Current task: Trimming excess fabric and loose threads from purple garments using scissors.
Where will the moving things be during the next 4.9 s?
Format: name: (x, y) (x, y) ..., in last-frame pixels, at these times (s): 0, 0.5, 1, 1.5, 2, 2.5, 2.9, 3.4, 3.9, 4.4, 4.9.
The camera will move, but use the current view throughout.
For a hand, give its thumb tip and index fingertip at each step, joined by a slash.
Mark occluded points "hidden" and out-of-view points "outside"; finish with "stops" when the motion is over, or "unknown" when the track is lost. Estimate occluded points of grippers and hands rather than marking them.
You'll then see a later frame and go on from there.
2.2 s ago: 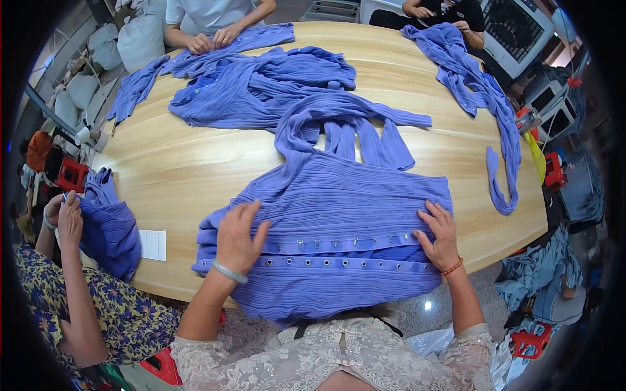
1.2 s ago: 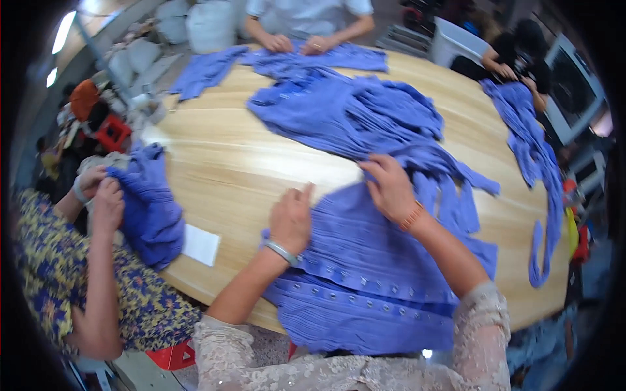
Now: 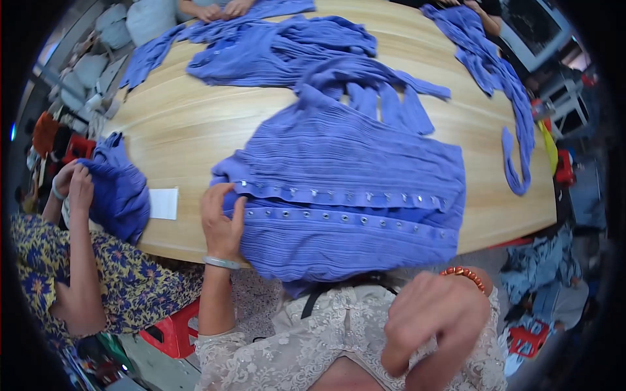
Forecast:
purple ribbed cardigan with metal hooks: (342, 186) (346, 187) (331, 180) (333, 176) (341, 170) (353, 196) (373, 194) (360, 197) (371, 196) (376, 192) (375, 193)
left hand: (238, 196)/(229, 184) (233, 180)/(234, 163) (227, 198)/(229, 184) (269, 211)/(259, 188) (270, 210)/(261, 188) (251, 234)/(248, 218) (255, 231)/(256, 212) (259, 227)/(258, 210) (255, 225)/(254, 207) (248, 218)/(244, 197) (233, 211)/(232, 194)
right hand: (412, 358)/(401, 357) (443, 381)/(432, 384) (307, 204)/(288, 197) (276, 199)/(262, 200) (284, 184)/(266, 180) (429, 237)/(429, 227) (446, 246)/(452, 244) (460, 222)/(463, 227) (466, 230)/(472, 230) (447, 241)/(454, 239) (445, 236)/(455, 230)

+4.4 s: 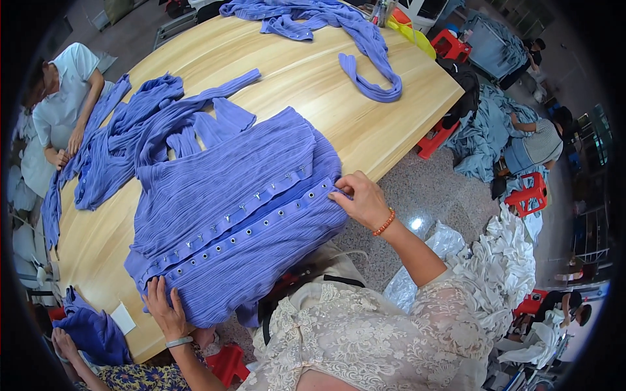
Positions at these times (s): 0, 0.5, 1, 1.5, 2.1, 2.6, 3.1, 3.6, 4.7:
purple ribbed cardigan with metal hooks: (235, 205) (235, 207) (235, 206) (236, 206) (232, 215) (226, 214) (235, 209) (233, 209) (204, 230)
left hand: (173, 291)/(160, 278) (161, 293)/(152, 281) (150, 296)/(148, 291) (156, 285)/(152, 277) (178, 280)/(161, 261) (182, 279)/(165, 261) (179, 282)/(162, 262) (178, 282)/(161, 264) (167, 300)/(152, 291)
right hand: (333, 194)/(342, 188) (329, 192)/(335, 180) (342, 165)/(343, 163) (323, 173)/(326, 161) (303, 178)/(294, 168) (316, 161)/(308, 155) (321, 149)/(312, 147) (328, 170)/(321, 152) (314, 173)/(304, 153)

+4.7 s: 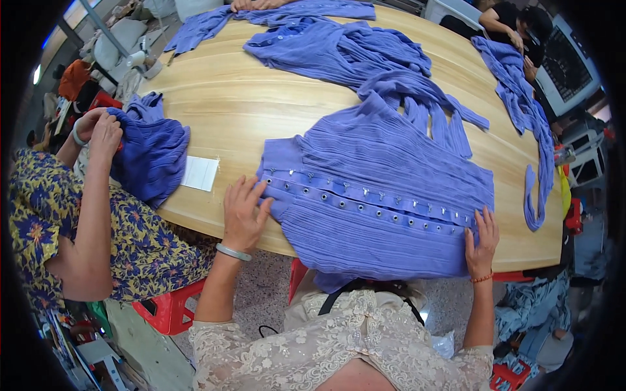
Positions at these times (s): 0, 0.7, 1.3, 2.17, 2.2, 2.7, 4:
left hand: (270, 203)/(263, 183) (262, 195)/(266, 187) (258, 192)/(256, 191) (269, 174)/(261, 165) (267, 175)/(256, 165) (276, 177)/(274, 182) (268, 182)/(273, 185)
right hand: (469, 230)/(477, 212) (281, 186)/(275, 167) (280, 202)/(279, 196) (277, 209)/(275, 203) (277, 209)/(275, 204) (277, 210)/(274, 204) (275, 187)/(284, 191)

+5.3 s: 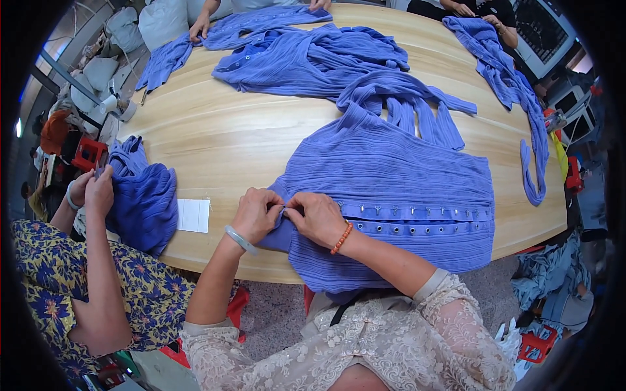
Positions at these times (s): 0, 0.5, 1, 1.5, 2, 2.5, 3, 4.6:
left hand: (277, 206)/(277, 203) (276, 205)/(277, 206) (275, 203)/(276, 204) (294, 206)/(298, 197) (295, 206)/(295, 205) (291, 202)/(291, 202) (311, 209)/(313, 202) (323, 208)/(322, 209)
right hand: (288, 211)/(292, 208) (286, 210)/(295, 210) (290, 214)/(297, 213) (300, 224)/(304, 220) (303, 214)/(309, 213) (309, 227)/(314, 222) (322, 224)/(326, 220) (332, 217)/(337, 213)

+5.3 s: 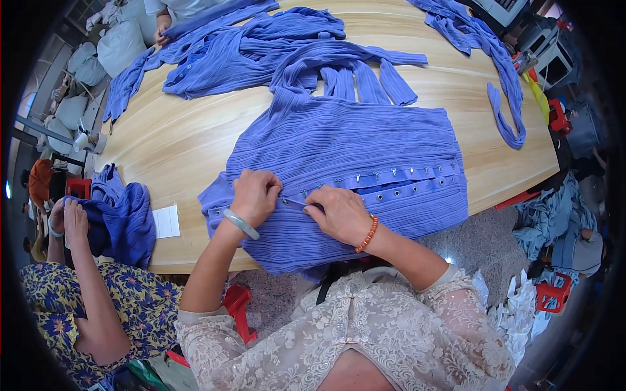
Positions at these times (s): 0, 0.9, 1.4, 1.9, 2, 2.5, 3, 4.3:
purple ribbed cardigan with metal hooks: (337, 176) (356, 171) (344, 177) (340, 174) (340, 175) (337, 176) (332, 178) (315, 172)
left hand: (279, 191)/(278, 189) (288, 192)/(287, 191) (307, 188)/(310, 182) (296, 186)/(296, 180) (295, 189)/(295, 183) (297, 194)/(297, 189) (318, 189)/(312, 185) (316, 169)/(317, 169)
right hand: (308, 209)/(311, 203) (302, 198)/(309, 196) (327, 207)/(329, 202) (324, 204)/(329, 196) (319, 206)/(324, 196) (313, 210)/(316, 203) (320, 189)/(323, 186) (321, 173)/(327, 173)

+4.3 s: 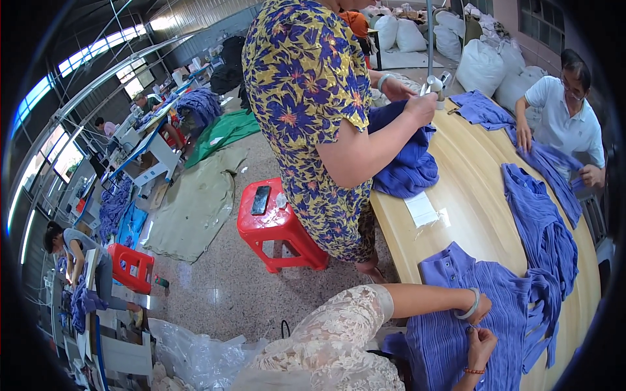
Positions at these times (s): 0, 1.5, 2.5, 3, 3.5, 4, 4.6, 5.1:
purple ribbed cardigan with metal hooks: (469, 323) (477, 340) (475, 340) (477, 341) (479, 343) (476, 346) (475, 345) (478, 349)
left hand: (470, 322)/(469, 323) (463, 326)/(465, 324) (466, 324)/(466, 323) (432, 334)/(452, 326) (438, 331)/(452, 324) (465, 338)/(470, 337) (467, 336)/(467, 336) (471, 336)/(474, 335)
right hand: (472, 329)/(471, 333) (459, 339)/(461, 340) (460, 341)/(461, 344) (461, 342)/(465, 344) (459, 356)/(461, 358) (461, 352)/(463, 352) (464, 345)/(465, 349) (461, 365)/(461, 365)

